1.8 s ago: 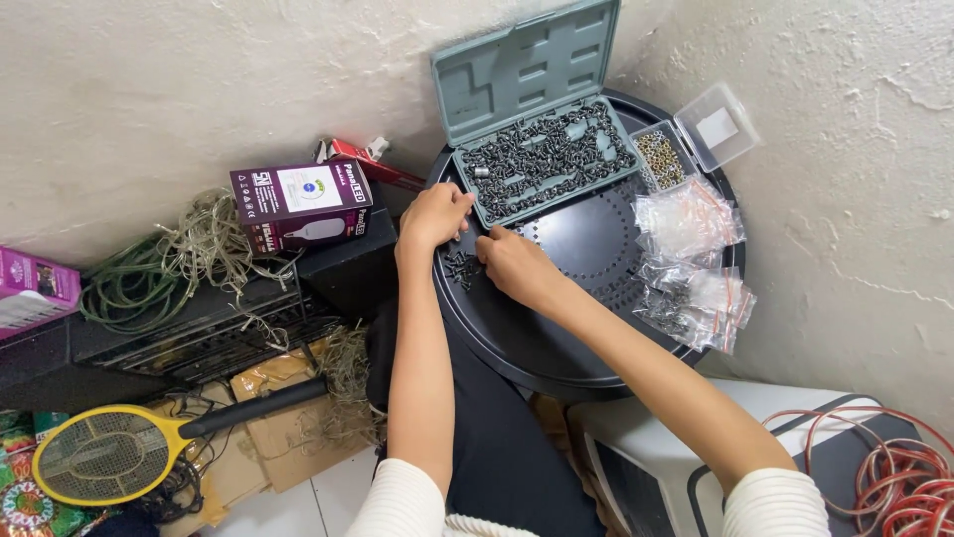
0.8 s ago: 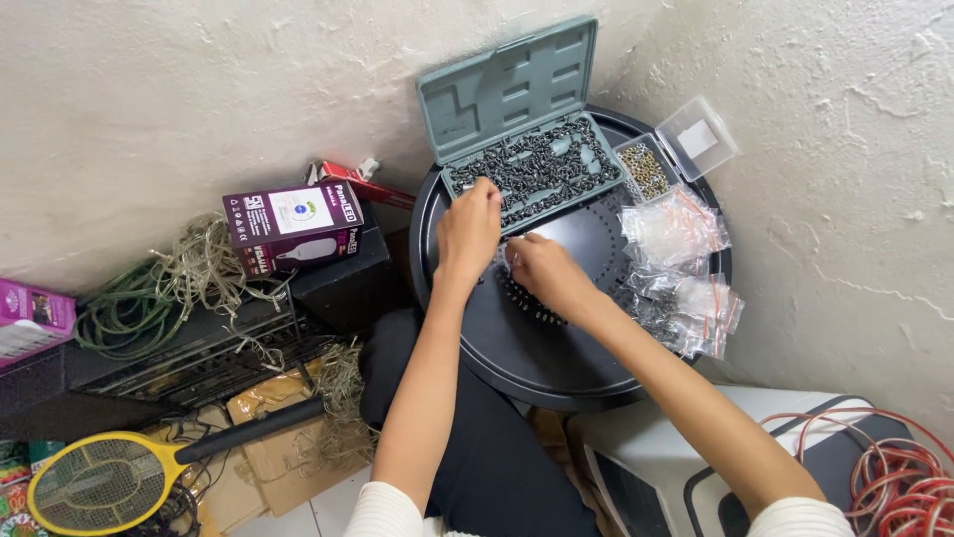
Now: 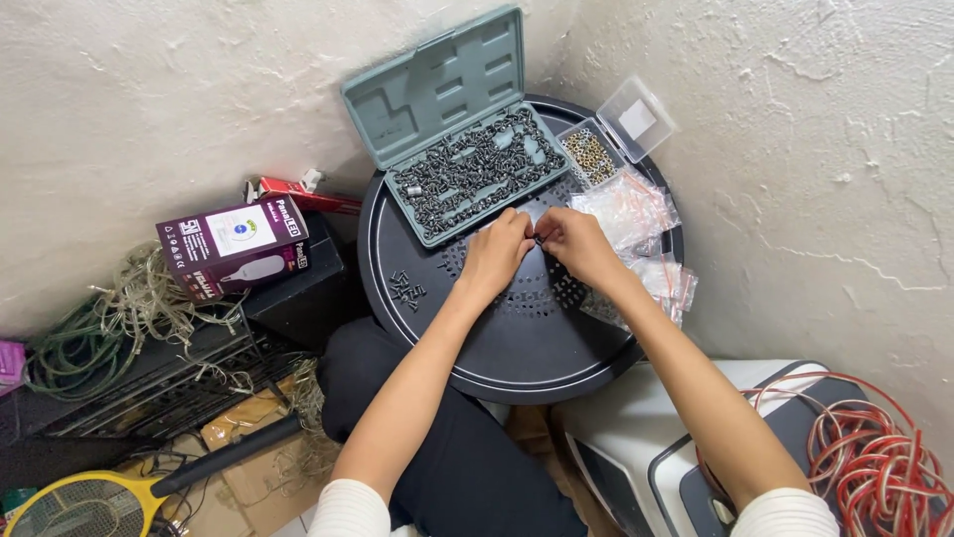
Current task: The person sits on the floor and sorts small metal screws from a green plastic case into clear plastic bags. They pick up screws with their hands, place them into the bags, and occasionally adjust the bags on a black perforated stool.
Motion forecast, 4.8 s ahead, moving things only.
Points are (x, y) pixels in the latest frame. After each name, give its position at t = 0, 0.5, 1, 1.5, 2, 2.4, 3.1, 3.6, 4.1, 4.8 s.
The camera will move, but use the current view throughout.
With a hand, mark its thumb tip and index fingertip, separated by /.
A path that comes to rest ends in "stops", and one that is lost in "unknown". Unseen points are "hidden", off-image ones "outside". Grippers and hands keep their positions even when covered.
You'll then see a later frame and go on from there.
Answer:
left hand: (529, 244)/(523, 237) (461, 198)/(457, 210) (390, 197)/(401, 207) (393, 194)/(404, 202) (396, 194)/(406, 201) (417, 192)/(427, 196) (539, 261)/(528, 235) (546, 263)/(525, 239) (536, 253)/(526, 242) (534, 247)/(526, 240)
right hand: (548, 249)/(539, 231) (514, 261)/(514, 239) (436, 255)/(440, 252) (418, 292)/(420, 285) (412, 292)/(413, 283) (437, 277)/(442, 276) (556, 248)/(549, 239) (559, 248)/(545, 235) (552, 246)/(545, 240) (548, 249)/(543, 239)

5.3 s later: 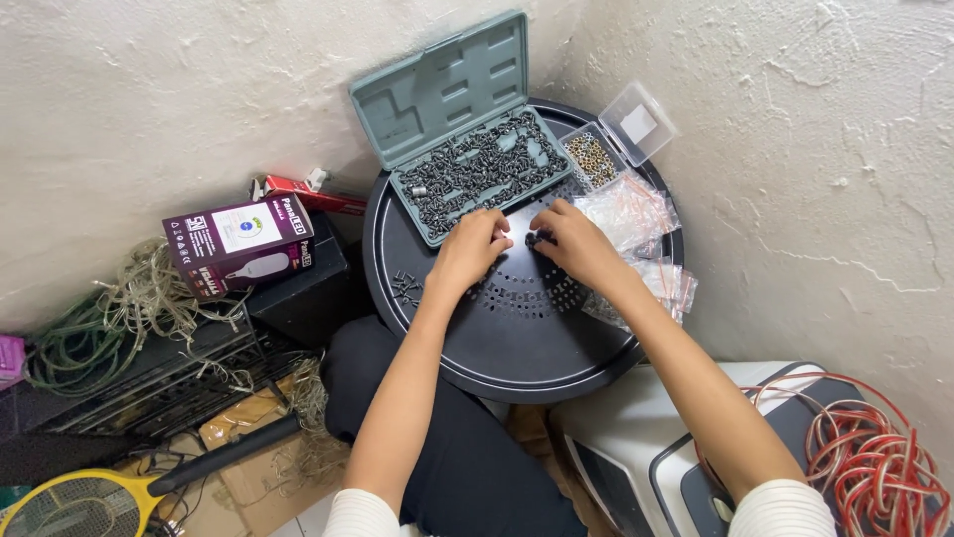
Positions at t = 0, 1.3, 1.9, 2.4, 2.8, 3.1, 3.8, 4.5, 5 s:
left hand: (505, 245)/(503, 233) (410, 201)/(407, 210) (411, 197)/(412, 203) (494, 233)/(498, 230) (505, 261)/(504, 244) (505, 263)/(503, 245) (524, 255)/(516, 247) (528, 249)/(524, 239) (444, 178)/(444, 185)
right hand: (542, 246)/(537, 230) (415, 282)/(413, 276) (451, 276)/(445, 277) (538, 259)/(529, 252) (533, 246)/(521, 240) (548, 237)/(541, 228) (549, 244)/(543, 234) (546, 244)/(544, 236) (525, 248)/(518, 237)

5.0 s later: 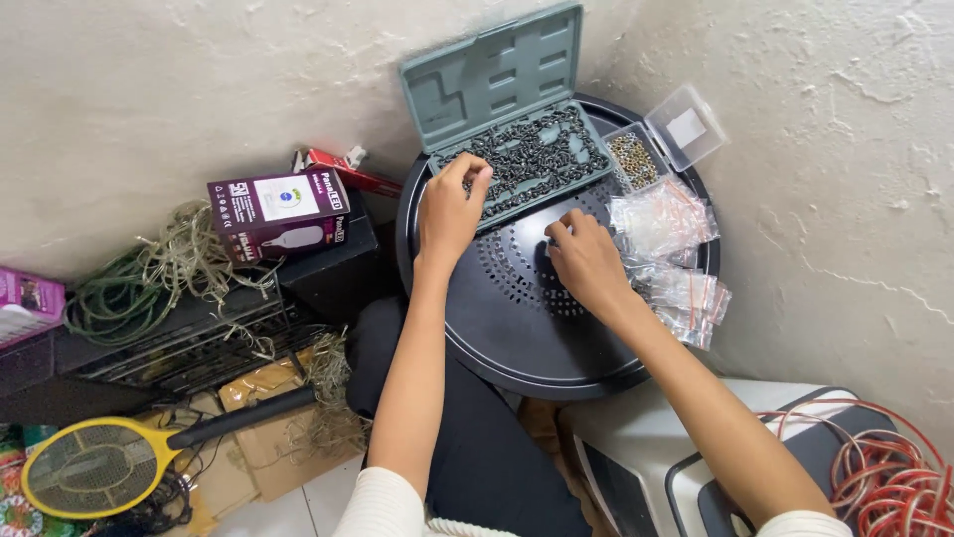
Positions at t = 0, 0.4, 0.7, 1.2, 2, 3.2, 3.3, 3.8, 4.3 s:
left hand: (487, 169)/(485, 176) (441, 147)/(455, 149) (434, 148)/(451, 150) (460, 148)/(476, 152) (536, 210)/(541, 207) (447, 155)/(460, 153) (452, 157)/(466, 155) (472, 165)/(484, 165) (544, 201)/(549, 203)
right hand: (558, 247)/(552, 234) (467, 303)/(468, 278) (449, 298)/(451, 285) (519, 272)/(518, 272) (559, 255)/(563, 246) (450, 266)/(448, 258) (457, 262)/(453, 259) (495, 268)/(489, 261) (570, 244)/(569, 240)

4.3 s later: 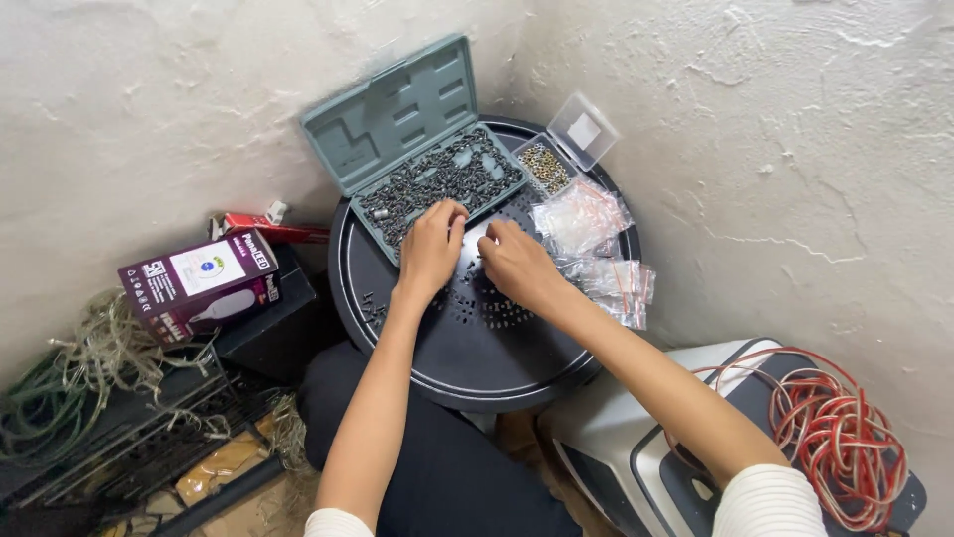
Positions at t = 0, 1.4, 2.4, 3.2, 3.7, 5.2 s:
small clear plastic bag: hidden (503, 212) (499, 212) (491, 197) (480, 225) (464, 211)
left hand: (459, 221)/(464, 222) (488, 228)/(487, 222) (478, 218)/(484, 217) (452, 207)/(448, 195) (498, 236)/(493, 207) (450, 200)/(477, 189)
right hand: (493, 257)/(492, 253) (518, 221)/(530, 200) (517, 217)/(519, 206) (512, 207)/(520, 202) (501, 227)/(497, 231) (504, 243)/(505, 232)

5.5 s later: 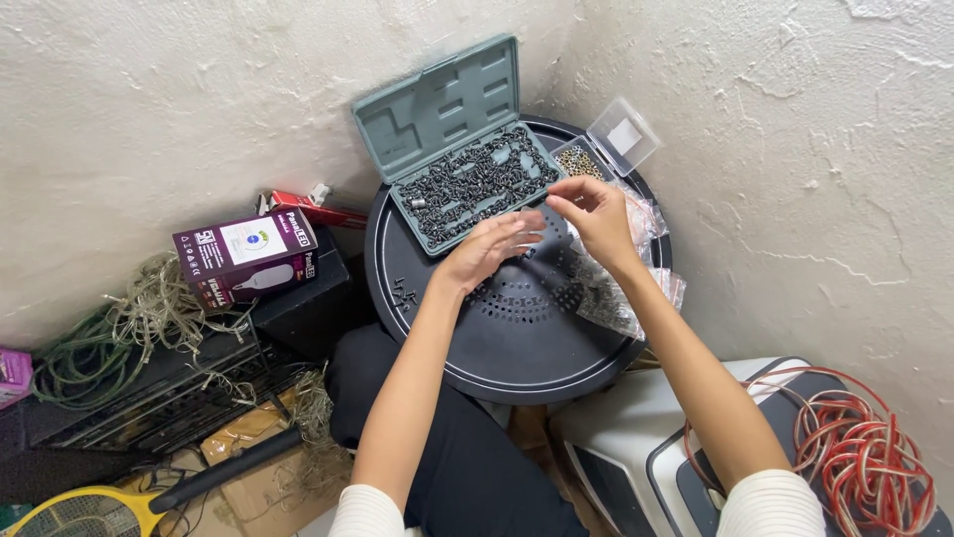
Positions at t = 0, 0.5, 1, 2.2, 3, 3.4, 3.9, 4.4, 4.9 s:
small clear plastic bag: (514, 231) (515, 234) (480, 203) (515, 229) (497, 216) (506, 223) (509, 224) (461, 202) (504, 231)
left hand: (521, 221)/(539, 214) (514, 217)/(535, 210) (454, 189)/(492, 175) (510, 213)/(531, 208) (483, 197)/(512, 189) (500, 206)/(521, 198) (501, 209)/(521, 200) (430, 192)/(469, 169) (497, 211)/(522, 204)
right hand: (544, 203)/(550, 191) (551, 208)/(551, 200) (540, 261)/(535, 252) (542, 202)/(544, 197) (531, 263)/(529, 262) (537, 218)/(539, 210) (534, 208)/(537, 201) (521, 269)/(517, 263) (527, 228)/(528, 222)

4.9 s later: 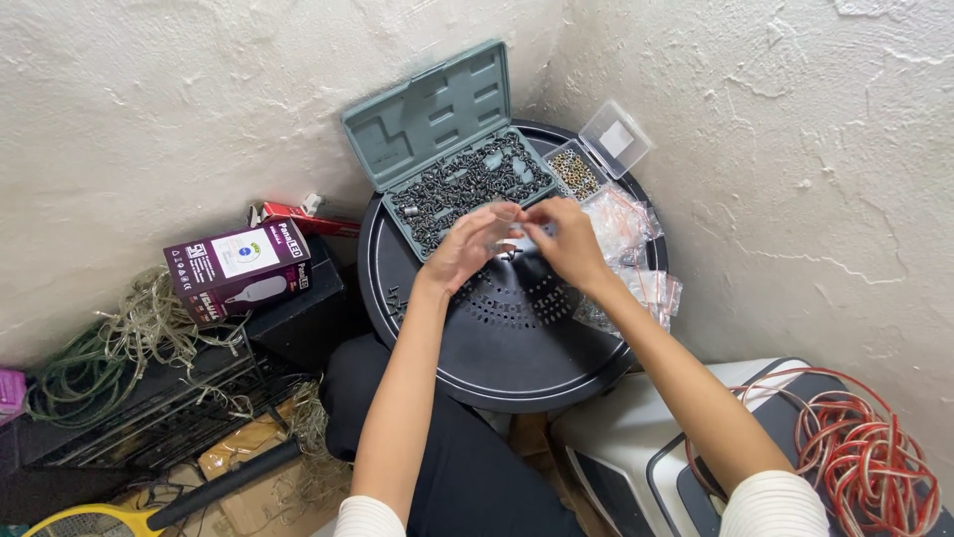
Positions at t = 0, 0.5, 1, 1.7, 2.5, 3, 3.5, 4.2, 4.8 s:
small clear plastic bag: (499, 231) (502, 233) (489, 219) (506, 240) (478, 217) (485, 218) (506, 234) (503, 239) (449, 202)
small batch of black screws: hidden hidden hidden hidden (481, 241) (484, 243) (497, 251) (495, 252) (460, 225)
left hand: (492, 211)/(517, 204) (498, 213)/(519, 208) (478, 202)/(503, 192) (514, 220)/(531, 218) (456, 199)/(493, 185) (466, 199)/(501, 188) (500, 214)/(524, 208) (508, 217)/(527, 214) (423, 186)/(456, 167)
right hand: (523, 228)/(523, 222) (541, 197)/(535, 194) (525, 257)/(522, 252) (529, 209)/(524, 205) (518, 264)/(509, 251) (522, 261)/(519, 251) (536, 200)/(536, 192) (537, 197)/(536, 195) (512, 258)/(494, 239)

